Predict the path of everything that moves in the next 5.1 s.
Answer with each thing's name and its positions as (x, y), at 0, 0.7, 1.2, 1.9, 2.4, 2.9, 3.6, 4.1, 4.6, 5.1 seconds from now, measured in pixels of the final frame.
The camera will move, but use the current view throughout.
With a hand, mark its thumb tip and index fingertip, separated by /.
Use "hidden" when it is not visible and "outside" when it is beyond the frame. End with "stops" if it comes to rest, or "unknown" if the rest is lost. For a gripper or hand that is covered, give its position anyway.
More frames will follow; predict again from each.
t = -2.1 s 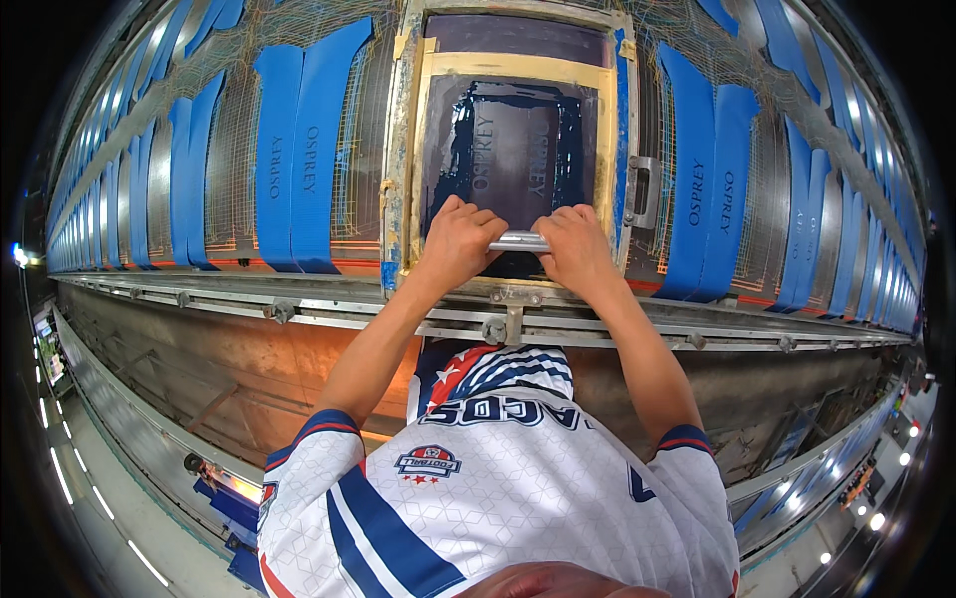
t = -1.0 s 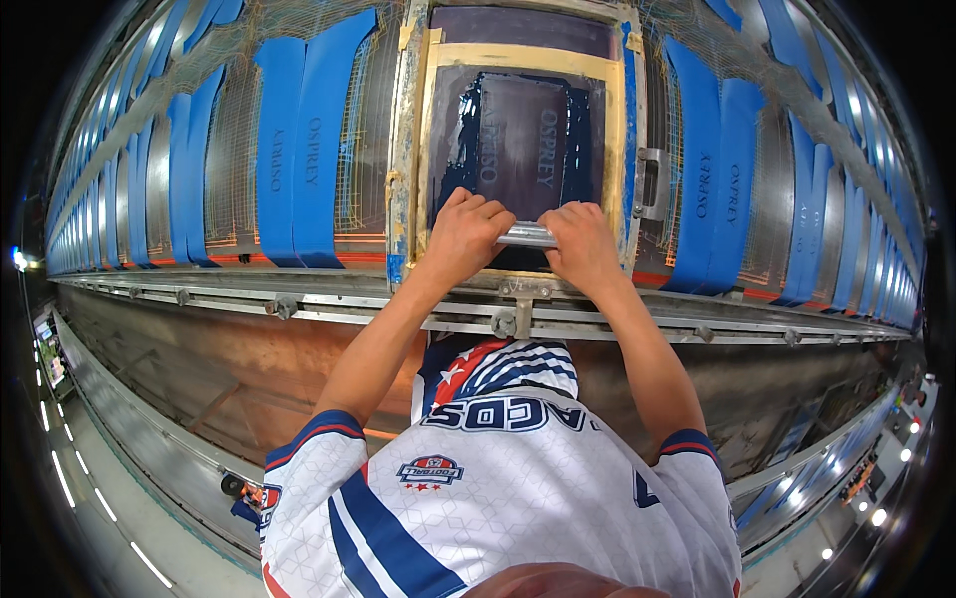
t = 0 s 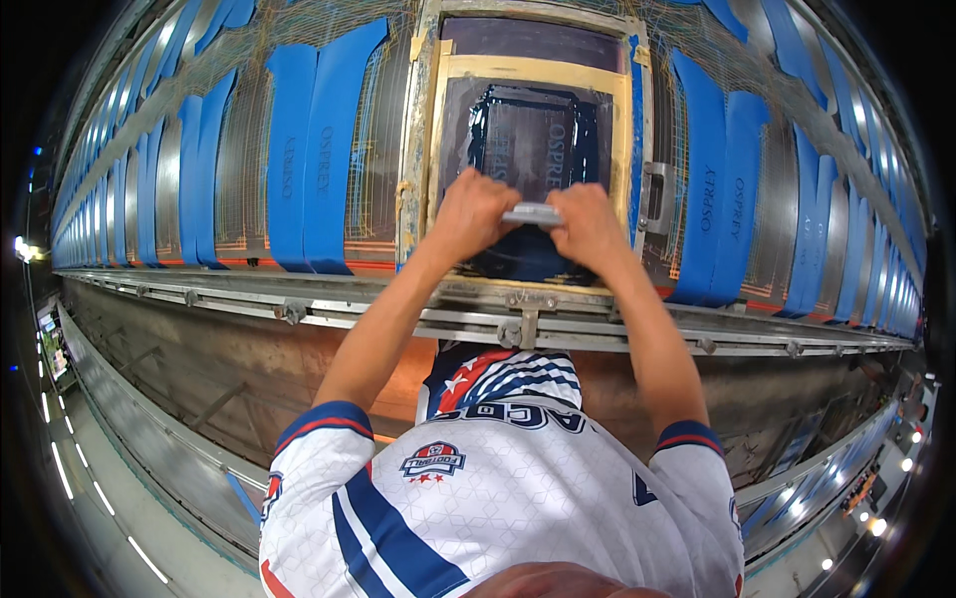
metal-handled squeegee: (532, 215) (524, 247) (329, 221) (331, 195) (339, 90) (334, 230) (343, 116) (335, 193) (347, 93) (334, 224)
screen printing frame with yellow tape: (526, 152) (535, 152) (346, 133) (358, 147) (332, 148) stops
left hand: (513, 220)/(512, 209) (492, 258)/(497, 241) (323, 231)/(318, 219) (312, 200)/(312, 187) (331, 102)/(324, 93) (323, 240)/(317, 227) (333, 132)/(327, 120) (324, 203)/(317, 190) (339, 107)/(333, 95) (325, 232)/(319, 221)
right hand: (549, 222)/(553, 211) (660, 151)/(666, 160) (454, 116)/(467, 120) (460, 129)/(477, 133) (345, 102)/(360, 88) (352, 238)/(349, 226) (357, 126)/(361, 112) (350, 200)/(350, 188) (355, 102)/(367, 88) (336, 224)/(350, 198)

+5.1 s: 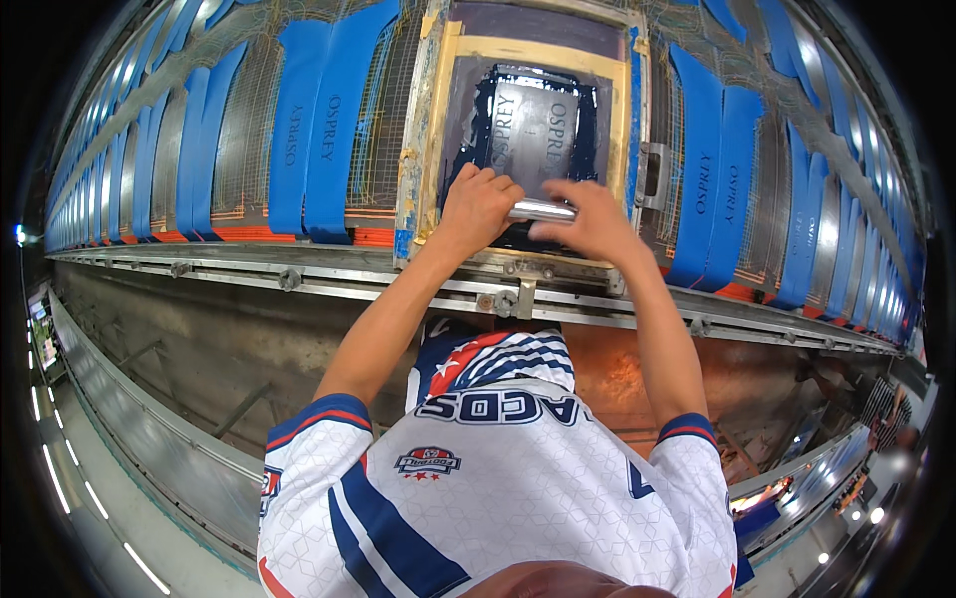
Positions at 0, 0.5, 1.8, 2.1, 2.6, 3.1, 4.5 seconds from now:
metal-handled squeegee: (533, 211) (530, 220) (331, 107) (337, 73) (322, 206) (344, 65) (345, 80)
screen printing frame with yellow tape: (529, 132) (537, 137) (332, 125) stops
left hand: (511, 218)/(513, 205) (499, 230)/(508, 210) (321, 120)/(314, 110) (329, 89)/(324, 78) (310, 209)/(304, 200) (335, 77)/(328, 69) (335, 96)/(331, 85)
right hand: (545, 212)/(559, 188) (659, 136)/(665, 149) (406, 82)/(427, 76) (341, 83)/(358, 66) (342, 206)/(339, 198) (355, 76)/(367, 65) (357, 88)/(365, 79)

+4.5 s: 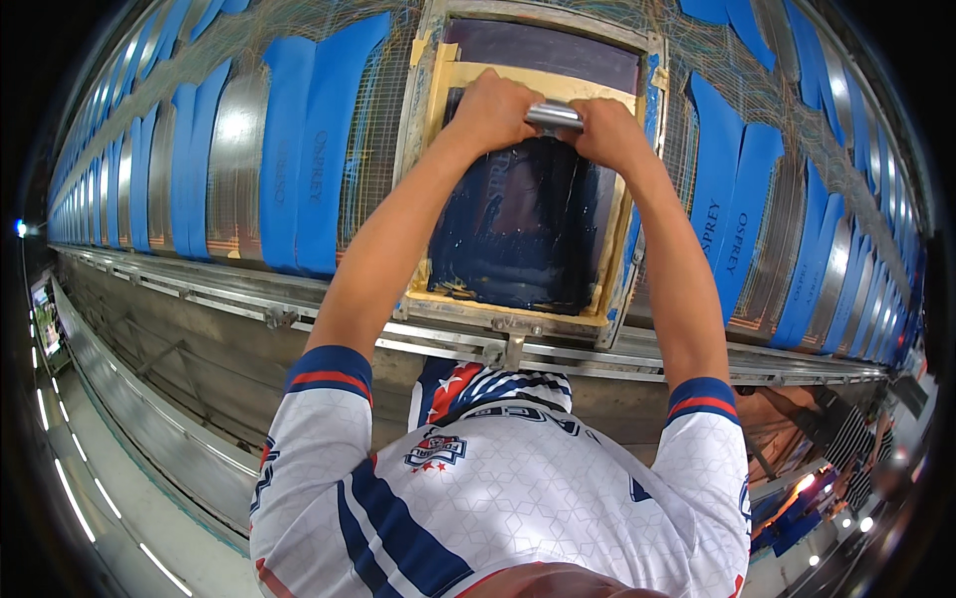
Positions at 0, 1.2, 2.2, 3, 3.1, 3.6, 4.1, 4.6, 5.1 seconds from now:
metal-handled squeegee: (550, 117) (375, 238) (333, 101) (337, 137) (340, 112) (326, 211) (340, 110) (332, 181) (330, 242)
screen printing frame with yellow tape: (532, 167) (393, 146) (331, 152) (331, 152) (331, 152) (331, 152) (331, 152) (331, 152) (365, 143)
left hand: (536, 132)/(531, 117) (357, 239)/(359, 231) (322, 114)/(314, 105) (323, 148)/(315, 141) (325, 133)/(318, 125) (312, 210)/(305, 206) (324, 125)/(318, 117) (319, 188)/(311, 182) (314, 242)/(311, 235)
right hand: (565, 132)/(573, 123) (526, 138)/(533, 144) (334, 106)/(355, 87) (352, 147)/(358, 136) (354, 131)/(362, 120) (350, 211)/(347, 202) (355, 122)/(363, 111) (350, 187)/(352, 179) (476, 132)/(493, 145)

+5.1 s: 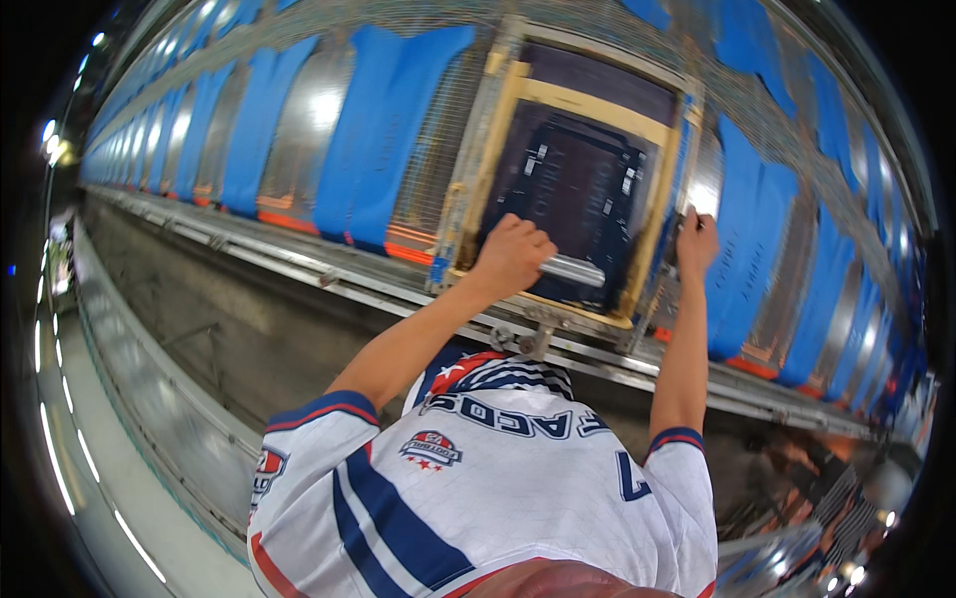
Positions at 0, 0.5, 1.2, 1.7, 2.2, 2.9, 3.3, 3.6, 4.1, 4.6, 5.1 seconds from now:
metal-handled squeegee: (563, 269) (412, 212) (368, 191) (399, 93) (369, 202) (372, 191) (391, 134) (404, 93) (368, 212) (350, 213) (253, 195)
screen printing frame with yellow tape: (577, 179) (444, 142) (400, 145) (384, 138) (384, 138) (384, 138) (384, 138) (384, 138) (384, 138) (402, 140) (283, 129)
left hand: (538, 264)/(544, 256) (403, 216)/(399, 208) (356, 193)/(353, 185) (388, 105)/(385, 94) (355, 198)/(351, 191) (358, 187)/(357, 180) (375, 140)/(370, 133) (392, 101)/(386, 94) (352, 214)/(349, 208) (334, 213)/(335, 204) (250, 199)/(246, 190)
right hand: (689, 206)/(690, 218) (568, 149)/(571, 163) (505, 144)/(515, 158) (404, 106)/(420, 97) (388, 207)/(389, 197) (390, 196)/(390, 185) (401, 146)/(408, 136) (412, 103)/(422, 96) (387, 193)/(407, 171) (492, 123)/(505, 137) (339, 114)/(350, 122)

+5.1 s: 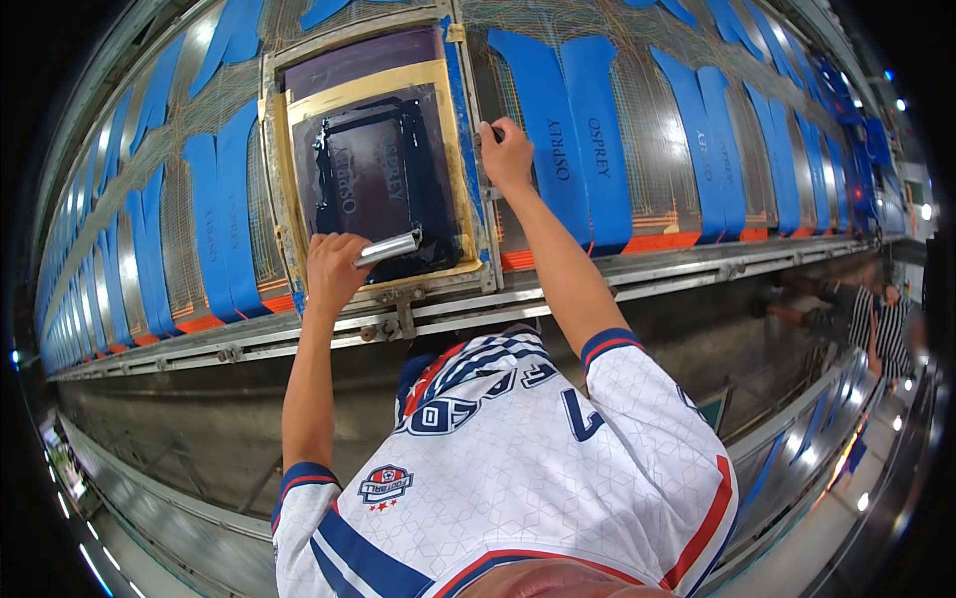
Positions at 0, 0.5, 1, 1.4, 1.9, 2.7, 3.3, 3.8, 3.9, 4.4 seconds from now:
metal-handled squeegee: (381, 251) (376, 217) (368, 119) (385, 248) (372, 116) (379, 161) (384, 198) (396, 246) (393, 247) (245, 274)
screen printing frame with yellow tape: (378, 161) (380, 174) (373, 167) (373, 167) (373, 167) (373, 167) (373, 167) (405, 167) (403, 170) (262, 210)
left hand: (374, 259)/(368, 248) (364, 226)/(355, 217) (362, 133)/(353, 122) (365, 251)/(364, 244) (366, 131)/(357, 124) (366, 174)/(357, 167) (370, 206)/(364, 200) (373, 256)/(374, 243) (370, 258)/(370, 245) (243, 283)/(237, 275)
right hand: (481, 124)/(490, 133) (482, 138)/(493, 142) (382, 129)/(391, 114) (404, 247)/(400, 235) (385, 124)/(392, 114) (395, 168)/(399, 157) (404, 202)/(403, 192) (510, 131)/(522, 138) (509, 129)/(517, 142) (323, 158)/(338, 167)

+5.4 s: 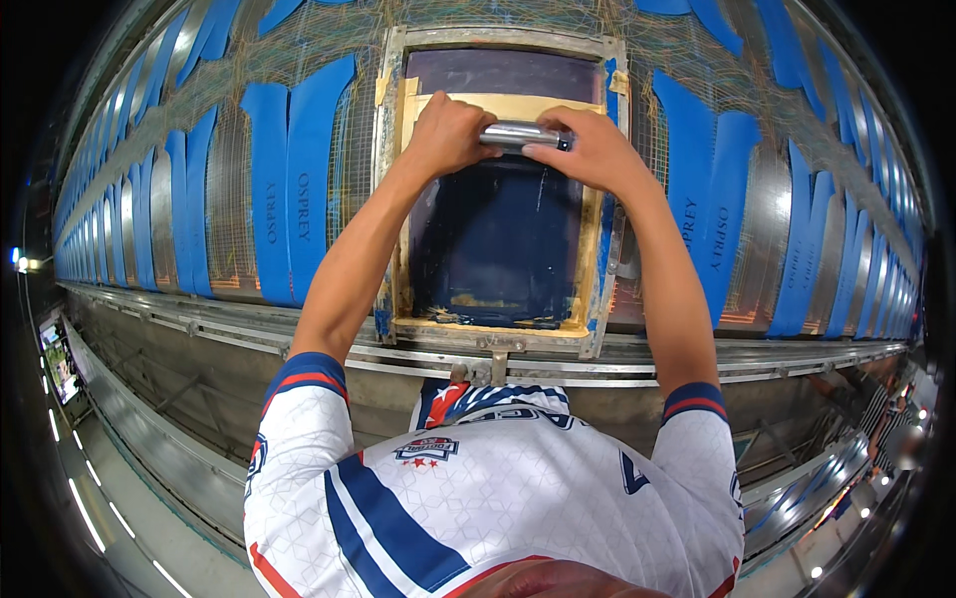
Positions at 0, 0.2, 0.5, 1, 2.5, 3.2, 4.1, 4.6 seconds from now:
metal-handled squeegee: (521, 138) (517, 136) (505, 287) (517, 121) (523, 217) (528, 292) (526, 293) (536, 292)
screen printing frame with yellow tape: (503, 190) (503, 190) (503, 190) (503, 190) (503, 190) (564, 176) (626, 191) (632, 182)
left hand: (495, 153)/(486, 135) (504, 154)/(494, 138) (479, 282)/(485, 271) (501, 136)/(495, 120) (501, 227)/(496, 215) (517, 301)/(521, 278) (520, 308)/(525, 301) (531, 305)/(535, 300)
right hand: (538, 148)/(550, 127) (532, 156)/(543, 143) (526, 285)/(524, 273) (534, 140)/(540, 126) (537, 228)/(538, 218) (695, 207)/(695, 214) (722, 215)/(715, 226) (728, 213)/(722, 225)

